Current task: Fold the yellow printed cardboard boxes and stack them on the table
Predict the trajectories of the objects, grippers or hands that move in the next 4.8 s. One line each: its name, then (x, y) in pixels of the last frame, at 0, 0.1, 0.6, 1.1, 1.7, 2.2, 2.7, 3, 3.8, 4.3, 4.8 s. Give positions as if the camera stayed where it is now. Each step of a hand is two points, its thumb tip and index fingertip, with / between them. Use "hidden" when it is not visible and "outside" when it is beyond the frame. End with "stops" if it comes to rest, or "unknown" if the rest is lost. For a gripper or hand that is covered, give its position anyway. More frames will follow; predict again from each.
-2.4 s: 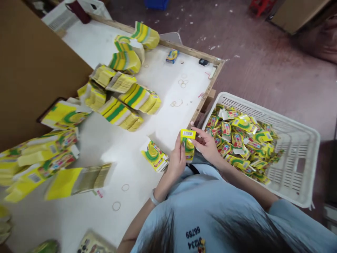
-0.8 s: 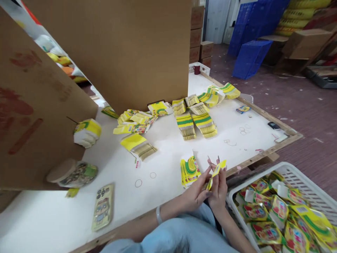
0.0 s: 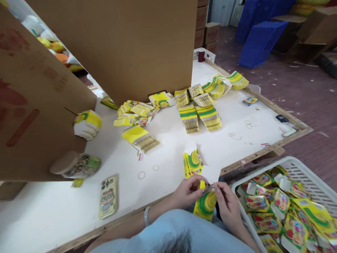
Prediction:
yellow printed cardboard box: (206, 202) (206, 201) (208, 197) (210, 196) (280, 213) (311, 212) (311, 212) (311, 212) (311, 212) (311, 212) hidden
yellow printed cardboard box: (194, 161) (194, 161) (194, 161) (194, 161) (194, 161) (201, 154) (225, 170) (211, 177) (210, 200) (212, 196) (299, 218)
left hand: (206, 190)/(208, 184) (205, 187)/(208, 184) (207, 184)/(211, 178) (206, 183)/(212, 176) (200, 146)/(193, 133) (196, 143)/(199, 145) (219, 196)/(219, 162) (210, 178)/(215, 172) (205, 187)/(214, 175) (207, 185)/(216, 176) (197, 141)/(191, 139)
right hand: (214, 188)/(210, 187) (217, 188)/(213, 185) (211, 194)/(210, 178) (213, 197)/(211, 179) (281, 200)/(283, 194) (214, 163)/(223, 148) (223, 172)/(217, 160) (219, 169)/(217, 166) (216, 199)/(216, 187) (214, 196)/(212, 179) (302, 210)/(315, 203)

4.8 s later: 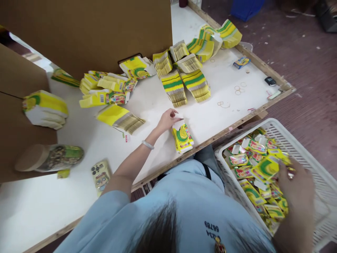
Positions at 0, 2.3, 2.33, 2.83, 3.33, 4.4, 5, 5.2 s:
yellow printed cardboard box: (269, 167) (281, 169) (281, 169) (281, 169) hidden hidden hidden hidden
yellow printed cardboard box: (182, 134) (198, 165) (198, 165) (201, 164) (270, 164) (279, 169) stops
yellow printed cardboard box: hidden (182, 135) (182, 135) (182, 135) (182, 135) (202, 143) (197, 165) (197, 165)
left hand: (183, 116)/(177, 115) (194, 155)/(199, 143) (193, 155)/(199, 142) (195, 156)/(203, 147) (182, 120)/(175, 110) (204, 157)/(207, 137) (195, 158)/(197, 149) (195, 153)/(199, 148)
right hand: (271, 160)/(281, 153) (203, 160)/(203, 152) (203, 160)/(203, 152) (204, 163)/(201, 149) (280, 158)/(281, 151) (211, 138)/(204, 135) (205, 155)/(202, 153) (207, 155)/(206, 150)

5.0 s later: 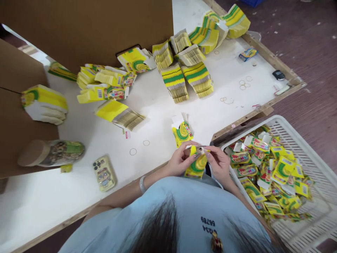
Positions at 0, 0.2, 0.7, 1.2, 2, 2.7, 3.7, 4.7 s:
yellow printed cardboard box: (197, 163) (197, 164) (196, 165) (198, 163) (283, 158) (264, 181) stops
yellow printed cardboard box: (183, 132) (183, 132) (183, 132) (183, 132) (183, 132) (209, 139) (199, 162) (199, 164)
left hand: (195, 156)/(198, 147) (195, 151)/(200, 146) (192, 156)/(202, 144) (192, 153)/(200, 140) (178, 111)/(174, 114) (203, 162)/(202, 126) (195, 160)/(198, 141) (195, 155)/(202, 147)
right hand: (205, 153)/(202, 151) (208, 153)/(207, 148) (198, 163)/(196, 149) (199, 163)/(196, 149) (273, 155)/(291, 150) (208, 138)/(201, 129) (205, 154)/(210, 147) (200, 162)/(200, 150)

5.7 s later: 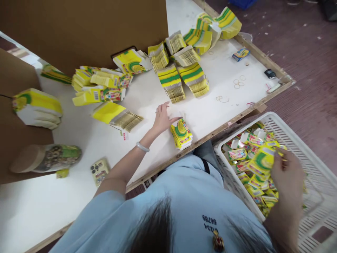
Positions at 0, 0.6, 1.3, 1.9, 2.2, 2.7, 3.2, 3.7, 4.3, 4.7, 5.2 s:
yellow printed cardboard box: (181, 131) (189, 130) (202, 136) (199, 160) (200, 161) (199, 160) (218, 157) (277, 162) hidden hidden hidden
yellow printed cardboard box: hidden hidden (182, 129) (182, 129) (182, 129) (182, 129) (182, 129) (182, 129) (203, 127) (198, 136) (190, 154)
left hand: (179, 118)/(172, 106) (178, 119)/(179, 126) (200, 149)/(205, 134) (194, 157)/(200, 146) (193, 151)/(200, 138) (195, 152)/(202, 144) (187, 135)/(188, 123) (173, 110)/(175, 112) (196, 149)/(197, 125) (200, 150)/(200, 126) (186, 145)/(185, 131)
right hand: (272, 151)/(285, 145) (187, 132)/(191, 117) (209, 132)/(202, 127) (207, 149)/(203, 148) (208, 151)/(204, 145) (200, 159)/(199, 146) (231, 148)/(226, 146) (216, 132)/(219, 122) (202, 128)/(200, 119) unknown

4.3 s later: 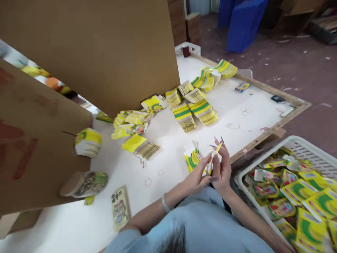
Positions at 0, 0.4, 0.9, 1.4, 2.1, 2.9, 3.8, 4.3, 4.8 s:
yellow printed cardboard box: (214, 157) (210, 166) (205, 184) (212, 194) (216, 189) (306, 184) hidden hidden hidden
yellow printed cardboard box: (193, 160) (193, 160) (193, 160) (193, 160) (193, 160) (193, 160) (209, 160) (209, 188) (211, 195)
left hand: (212, 179)/(211, 154) (216, 180)/(214, 155) (201, 174)/(200, 159) (209, 181)/(208, 164) (210, 179)/(212, 175) (189, 138)/(186, 142) (209, 174)/(212, 158) (206, 183)/(205, 165) (203, 179)/(210, 169)

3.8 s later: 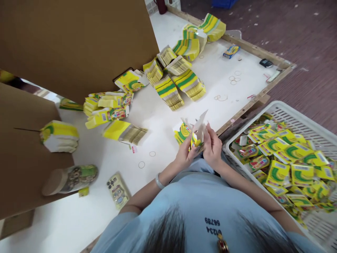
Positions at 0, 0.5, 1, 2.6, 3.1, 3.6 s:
yellow printed cardboard box: (197, 136) (199, 162) (202, 167) (201, 159) hidden hidden
left hand: (198, 149)/(200, 133) (195, 158)/(193, 142) (192, 155)/(199, 145) unknown
right hand: (204, 134)/(197, 127) (205, 151)/(201, 147) (203, 167)/(200, 155) (208, 159)/(200, 147) (331, 153)/outside (212, 108)/(212, 103)

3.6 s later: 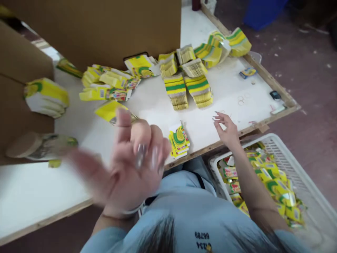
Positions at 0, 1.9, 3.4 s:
yellow printed cardboard box: (179, 138) (180, 158) hidden
left hand: (109, 131)/(136, 140) (173, 159)/(170, 143) (182, 124)/(175, 113)

